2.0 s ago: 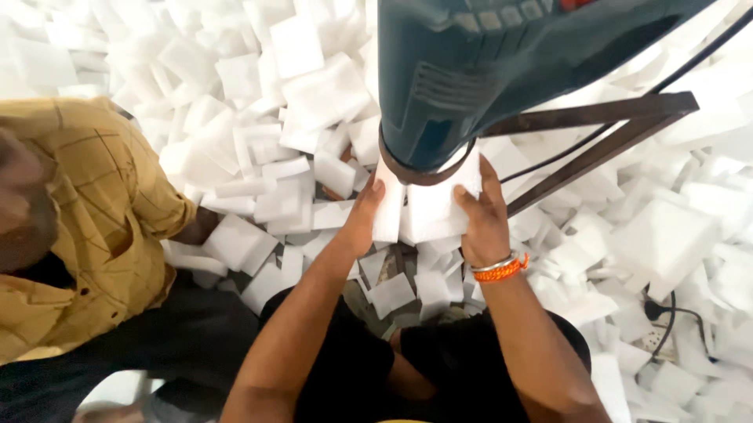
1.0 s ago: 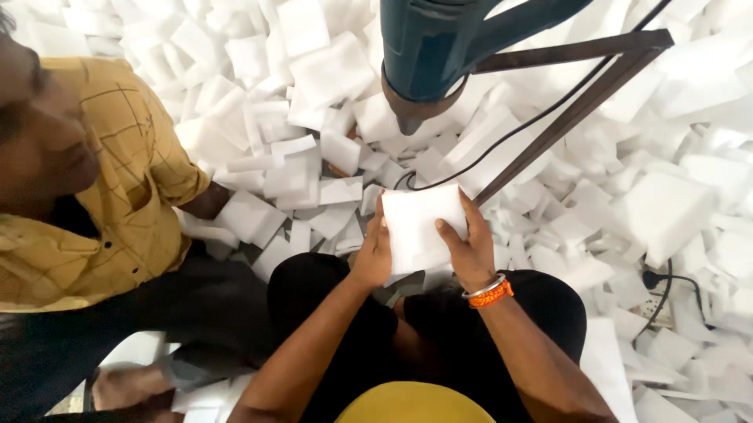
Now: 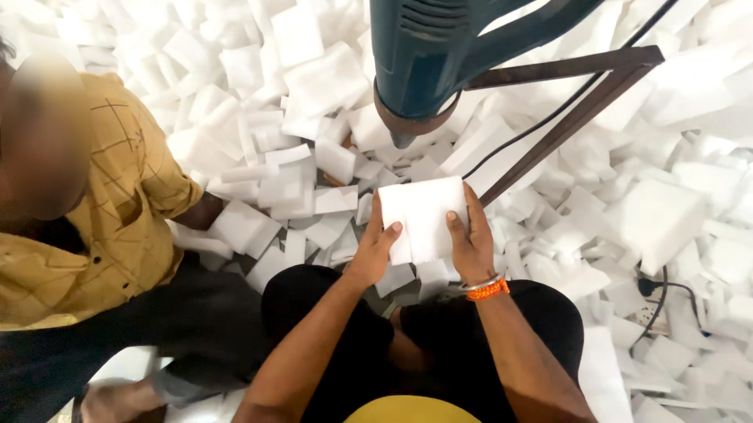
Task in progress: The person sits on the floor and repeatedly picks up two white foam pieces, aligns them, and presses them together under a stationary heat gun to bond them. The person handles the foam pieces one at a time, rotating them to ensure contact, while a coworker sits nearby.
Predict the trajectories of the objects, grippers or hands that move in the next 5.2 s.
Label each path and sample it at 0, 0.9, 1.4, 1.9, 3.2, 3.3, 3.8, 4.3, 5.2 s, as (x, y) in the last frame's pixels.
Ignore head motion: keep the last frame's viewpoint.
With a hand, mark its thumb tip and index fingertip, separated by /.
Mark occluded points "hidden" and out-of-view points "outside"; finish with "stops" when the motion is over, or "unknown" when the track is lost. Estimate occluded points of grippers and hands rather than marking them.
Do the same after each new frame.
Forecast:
flat white foam square: (393, 226) (390, 152) (382, 212) (387, 239) (381, 183) (373, 201) (369, 178) (373, 166) outside
L-shaped white foam piece: (438, 219) (428, 159) (423, 206) (427, 236) (421, 177) (413, 193) (415, 196) (421, 181) (28, 342)
left hand: (398, 223)/(377, 195) (372, 122)/(370, 108) (376, 210)/(369, 180) (379, 244)/(373, 205) (395, 224)/(360, 153) (351, 212)/(359, 176) (377, 199)/(357, 177) (389, 191)/(378, 160) (165, 348)/(128, 332)
right hand: (451, 213)/(463, 186) (454, 116)/(455, 97) (440, 201)/(456, 174) (446, 238)/(457, 206) (444, 202)/(455, 164) (436, 229)/(448, 188) (449, 210)/(459, 173) (436, 159)/(449, 141) (406, 251)/(407, 241)

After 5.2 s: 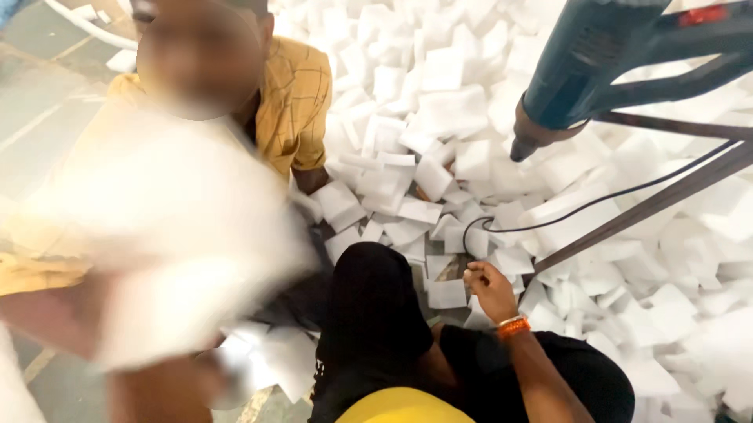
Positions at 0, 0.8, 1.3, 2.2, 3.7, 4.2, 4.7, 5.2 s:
flat white foam square: hidden hidden hidden (401, 240) (482, 283) (461, 281) (457, 270) (448, 258)
L-shaped white foam piece: hidden hidden hidden hidden (654, 329) (681, 322) (488, 292) (493, 265)
left hand: (264, 259)/(243, 238) (341, 233)/(326, 212) (321, 205)/(320, 186) (390, 248)/(392, 233) (464, 295)/(469, 271) (446, 276)/(448, 252) (448, 278)/(447, 259) (449, 276)/(443, 251)
right hand: (467, 275)/(469, 268) (492, 300)/(495, 286) (482, 309)/(485, 293) (488, 317)/(491, 302) (644, 348)/(661, 356) (653, 367)/(675, 348) (500, 330)/(521, 275) (483, 289)/(522, 257)

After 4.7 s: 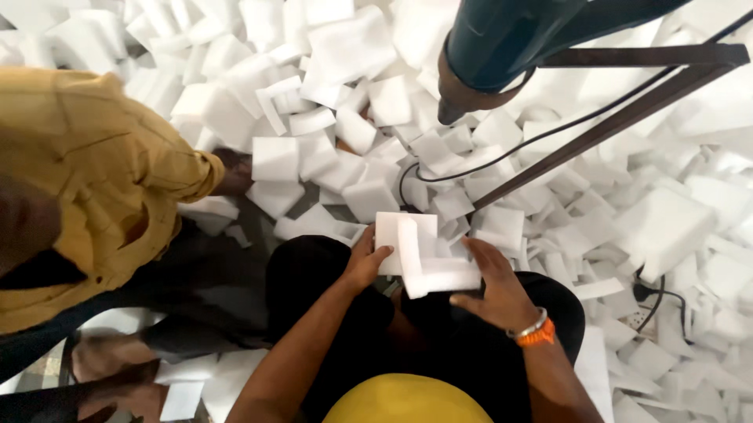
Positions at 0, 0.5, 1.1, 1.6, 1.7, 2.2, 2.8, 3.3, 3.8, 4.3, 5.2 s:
flat white foam square: (398, 235) (384, 231) (400, 257) (405, 248) (407, 248) (408, 191) (411, 133) (404, 221) (406, 235) (416, 230) (412, 173)
L-shaped white foam piece: (433, 266) (433, 239) (446, 254) (451, 257) (453, 257) (452, 195) (458, 140) (448, 220) (447, 240) (460, 232) (452, 176)
left hand: (390, 247)/(384, 224) (389, 252)/(377, 223) (414, 266)/(398, 217) (420, 256)/(395, 207) (420, 252)/(397, 205) (408, 178)/(417, 157) (405, 85)/(410, 67) (408, 216)/(395, 183) (418, 287)/(398, 207) (422, 245)/(409, 188) (409, 170)/(408, 138)
right hand: (453, 302)/(464, 240) (427, 269)/(462, 221) (454, 270)/(480, 223) (458, 268)/(484, 228) (460, 266)/(484, 227) (473, 187)/(469, 165) (491, 97)/(486, 78) (465, 212)/(482, 183) (478, 224)/(470, 203) (484, 223)/(495, 192) (486, 149)/(478, 137)

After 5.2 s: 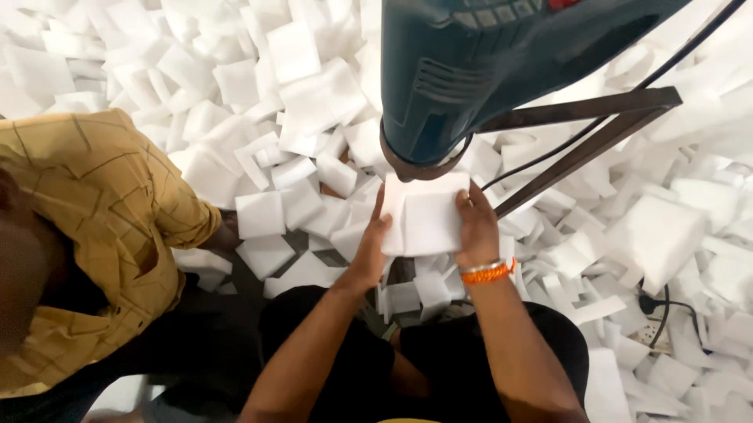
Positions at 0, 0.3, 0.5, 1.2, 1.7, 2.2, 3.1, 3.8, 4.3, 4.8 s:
flat white foam square: (394, 217) (395, 190) (391, 185) (390, 264) (386, 262) (380, 249) (368, 204) (387, 261) (366, 228) (355, 183)
L-shaped white foam piece: (433, 216) (438, 187) (432, 188) (425, 256) (422, 263) (423, 266) (415, 230) (435, 281) (413, 241) (402, 199)
left hand: (390, 216)/(388, 184) (388, 155)/(382, 130) (368, 158)/(377, 133) (386, 269)/(376, 236) (407, 313)/(394, 275) (384, 270)/(376, 250) (372, 186)/(366, 170) (392, 257)/(377, 230) (369, 247)/(359, 235) (351, 210)/(344, 193)
right hand: (461, 189)/(454, 175) (474, 133)/(459, 124) (466, 134)/(459, 127) (446, 238)/(459, 214) (441, 256)/(455, 230) (441, 260)/(451, 221) (434, 202)/(436, 181) (452, 254)/(446, 231) (434, 252)/(437, 223) (431, 191)/(420, 181)

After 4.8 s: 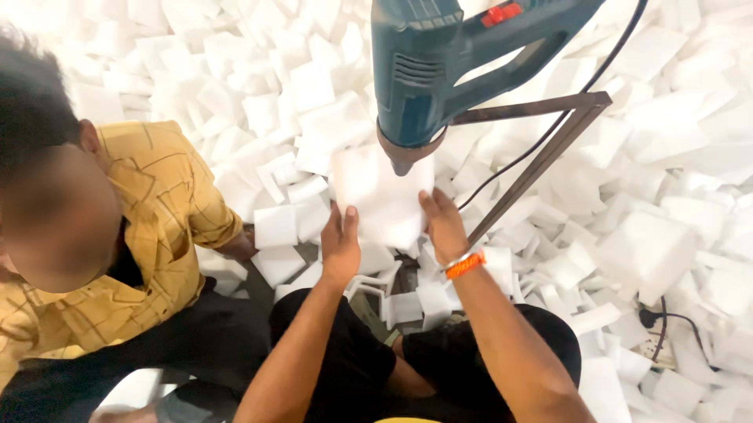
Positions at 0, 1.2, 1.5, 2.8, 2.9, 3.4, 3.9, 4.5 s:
flat white foam square: hidden hidden hidden (401, 273) (395, 280) (389, 283) (255, 252) (392, 283)
L-shaped white foam piece: hidden (479, 263) (478, 280) (447, 271) (432, 277) (422, 278) (434, 277) (434, 282)
left hand: (351, 209)/(346, 199) (238, 335)/(226, 314) (352, 276)/(345, 258) (376, 265)/(381, 246) (380, 271)/(383, 253) (393, 281)/(395, 266) (270, 262)/(254, 245) (402, 282)/(385, 252)
right hand: (421, 194)/(413, 189) (458, 284)/(462, 265) (492, 296)/(497, 275) (464, 274)/(454, 261) (445, 280)/(442, 262) (433, 283)/(443, 257) (445, 279)/(452, 258) (448, 281)/(458, 255)

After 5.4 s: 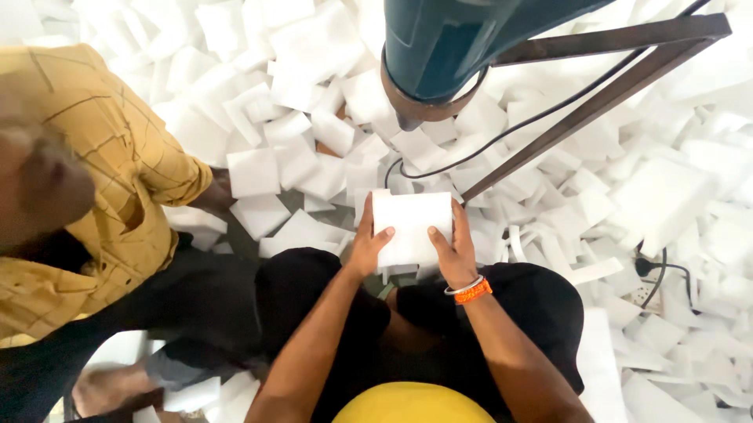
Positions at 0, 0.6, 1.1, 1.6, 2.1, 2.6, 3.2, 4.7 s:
flat white foam square: (382, 226) (386, 166) (380, 160) (385, 237) (386, 245) (400, 200) (391, 141) (392, 167)
L-shaped white foam piece: (421, 228) (432, 172) (424, 158) (421, 229) (428, 242) (446, 200) (433, 145) (433, 172)
left hand: (392, 229)/(372, 195) (377, 145)/(384, 127) (374, 135)/(378, 110) (380, 224)/(373, 202) (404, 276)/(378, 210) (394, 201)/(402, 182) (369, 107)/(380, 82) (394, 159)/(387, 131)
right hand: (431, 229)/(447, 200) (462, 146)/(462, 120) (447, 138)/(458, 113) (436, 221)/(437, 201) (471, 221)/(455, 203) (472, 199)/(470, 173) (470, 111)/(476, 87) (449, 155)/(453, 134)

